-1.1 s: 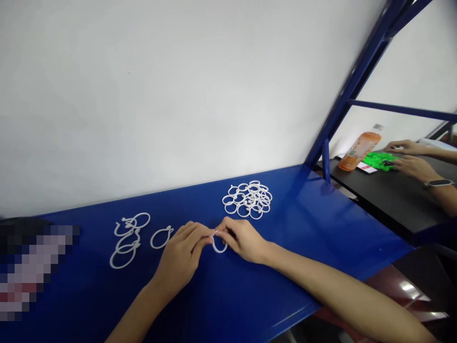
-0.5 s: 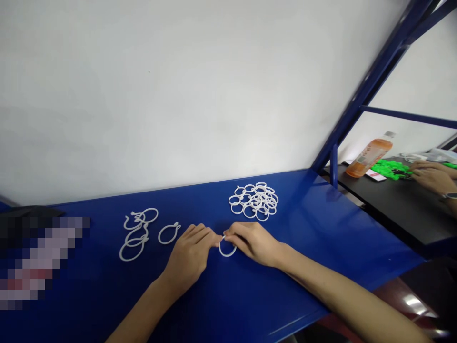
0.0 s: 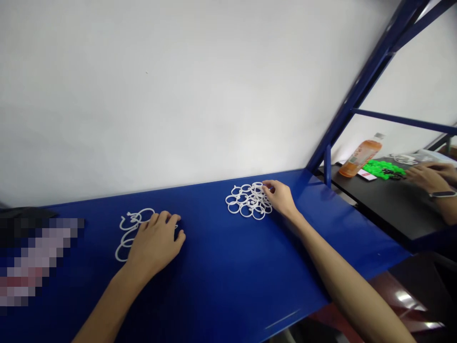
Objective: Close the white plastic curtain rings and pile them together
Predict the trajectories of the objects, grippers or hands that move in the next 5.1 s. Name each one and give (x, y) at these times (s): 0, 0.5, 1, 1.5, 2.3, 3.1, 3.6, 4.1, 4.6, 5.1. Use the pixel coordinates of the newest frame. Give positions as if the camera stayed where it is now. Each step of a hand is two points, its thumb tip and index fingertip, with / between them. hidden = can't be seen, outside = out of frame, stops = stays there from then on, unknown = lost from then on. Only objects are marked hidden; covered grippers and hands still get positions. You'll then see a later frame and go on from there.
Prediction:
white plastic curtain ring: (184, 231) (202, 229) (215, 239) (222, 238) (248, 205) hidden hidden hidden hidden hidden
white plastic curtain ring: (146, 215) (146, 215) (146, 215) (146, 215) (146, 215) (220, 223) (225, 233) (224, 243) (227, 232) (256, 196)
left hand: (180, 227)/(180, 219) (209, 230)/(207, 225) (215, 233)/(210, 228) (215, 234)/(212, 232) (181, 214)/(179, 209) (213, 236)/(217, 241) (213, 232)/(214, 220) (210, 232)/(216, 235) (206, 226)/(204, 222) (153, 219)/(153, 216)
right hand: (265, 185)/(262, 185) (235, 214)/(232, 207) (222, 236)/(224, 230) (226, 232)/(222, 233) (244, 203)/(241, 203) (229, 223)/(229, 217) (225, 227)/(220, 226) (223, 237)/(215, 240) (226, 231)/(217, 229) (253, 194)/(249, 191)

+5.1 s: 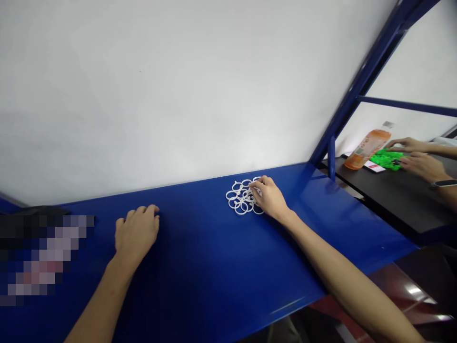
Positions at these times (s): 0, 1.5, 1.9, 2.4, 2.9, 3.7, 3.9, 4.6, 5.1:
white plastic curtain ring: hidden (215, 229) (219, 236) (222, 241) (221, 239) (229, 231) (231, 219) (264, 190) hidden
white plastic curtain ring: (140, 231) (140, 231) (140, 231) (140, 231) (140, 231) (140, 231) (140, 231) (165, 230) (216, 227)
left hand: (157, 214)/(158, 211) (212, 219)/(205, 230) (216, 226)/(207, 230) (214, 229)/(212, 240) (215, 228)/(212, 237) (218, 229)/(221, 224) (203, 220)/(206, 215) (164, 220)/(167, 218) (211, 225)/(208, 222)
right hand: (253, 189)/(249, 187) (218, 239)/(217, 227) (223, 230)/(221, 231) (223, 233)/(220, 238) (223, 231)/(220, 235) (227, 224)/(221, 224) (234, 212)/(231, 212) (262, 188)/(262, 186) (223, 231)/(222, 221)

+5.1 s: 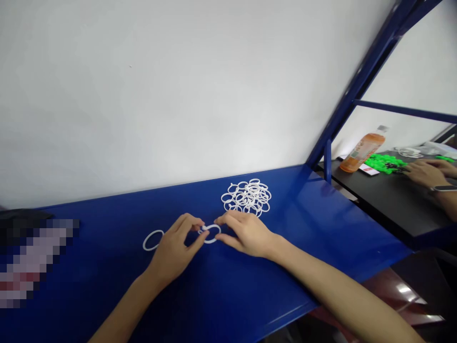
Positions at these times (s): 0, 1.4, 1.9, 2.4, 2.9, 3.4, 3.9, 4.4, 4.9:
white plastic curtain ring: (210, 233) (216, 243) (212, 233) (206, 234) (249, 195) hidden hidden hidden hidden
white plastic curtain ring: (154, 240) (154, 240) (154, 240) (154, 240) (155, 238) (185, 234) (217, 239) (214, 237) (212, 243)
left hand: (204, 230)/(202, 227) (209, 234)/(207, 237) (201, 225)/(201, 232) (201, 222)/(199, 233) (159, 224)/(166, 218) (182, 226)/(180, 231) (212, 233)/(206, 242) (206, 226)/(200, 235) (207, 230)/(204, 231)
right hand: (217, 237)/(216, 225) (217, 237)/(214, 239) (214, 243)/(206, 226) (215, 244)/(213, 243) (244, 195)/(243, 196) (240, 199)/(237, 197) (218, 232)/(216, 233) (213, 248)/(211, 237) (216, 237)/(213, 236)

